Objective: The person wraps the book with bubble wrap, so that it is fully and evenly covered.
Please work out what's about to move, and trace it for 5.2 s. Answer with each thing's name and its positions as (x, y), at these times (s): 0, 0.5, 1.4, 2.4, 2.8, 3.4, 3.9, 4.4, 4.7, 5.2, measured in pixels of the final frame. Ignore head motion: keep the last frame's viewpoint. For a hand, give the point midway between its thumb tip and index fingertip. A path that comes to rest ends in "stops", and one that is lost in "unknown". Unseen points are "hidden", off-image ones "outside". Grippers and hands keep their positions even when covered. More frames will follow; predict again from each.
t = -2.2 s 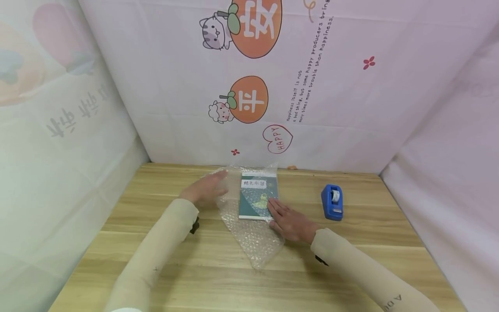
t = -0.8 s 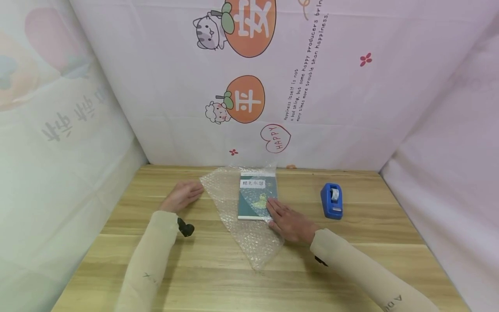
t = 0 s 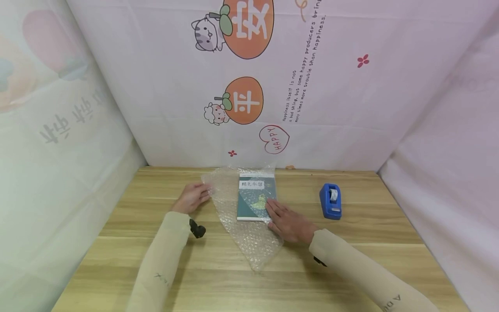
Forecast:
clear bubble wrap sheet: (248, 216) (250, 216) (255, 215) stops
left hand: (215, 186) (218, 178) (243, 173) (260, 180) (261, 185) (264, 193) (264, 198) stops

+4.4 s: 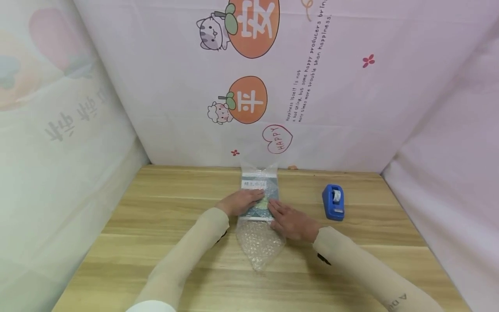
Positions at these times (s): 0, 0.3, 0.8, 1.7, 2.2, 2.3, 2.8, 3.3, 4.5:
clear bubble wrap sheet: (260, 215) (261, 216) (261, 216) (261, 216) (261, 216) (261, 216) (261, 216) (260, 215) (261, 198)
left hand: (265, 199) (266, 199) (266, 199) (264, 199) (262, 226) (263, 232) (266, 259) (271, 260) (267, 205)
right hand: (275, 213) (278, 203) (279, 193) stops

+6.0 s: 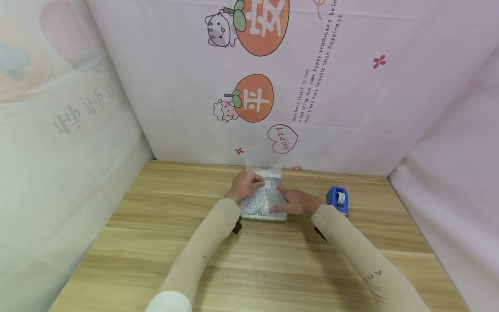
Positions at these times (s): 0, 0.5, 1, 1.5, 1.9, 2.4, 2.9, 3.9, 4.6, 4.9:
left hand: (270, 184) (269, 186) (269, 187) (266, 187) (269, 218) stops
right hand: (278, 196) (278, 198) (278, 198) (279, 198) (279, 198) (279, 198) (279, 198) (279, 198) (279, 189) (280, 184)

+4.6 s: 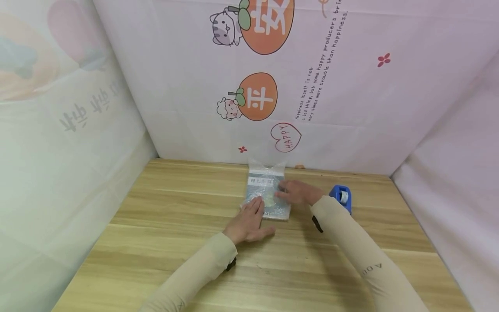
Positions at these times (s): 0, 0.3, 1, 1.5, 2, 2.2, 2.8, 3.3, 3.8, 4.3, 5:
right hand: (282, 188) (283, 182) (289, 166) (287, 169) (286, 160) (282, 158) (270, 155) (273, 165) (273, 182) (273, 192) (273, 195)

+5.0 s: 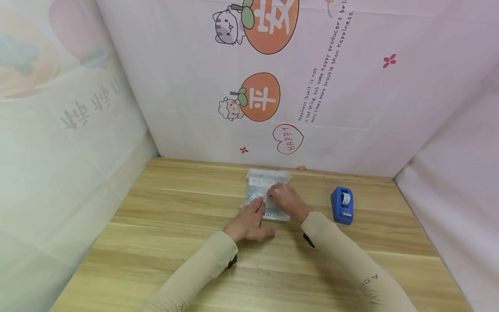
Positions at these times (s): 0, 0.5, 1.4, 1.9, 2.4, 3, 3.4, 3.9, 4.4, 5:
right hand: (274, 197) (276, 199) (271, 211) (273, 210) (277, 210) (279, 209) (279, 208) (286, 196) (322, 197) (358, 208)

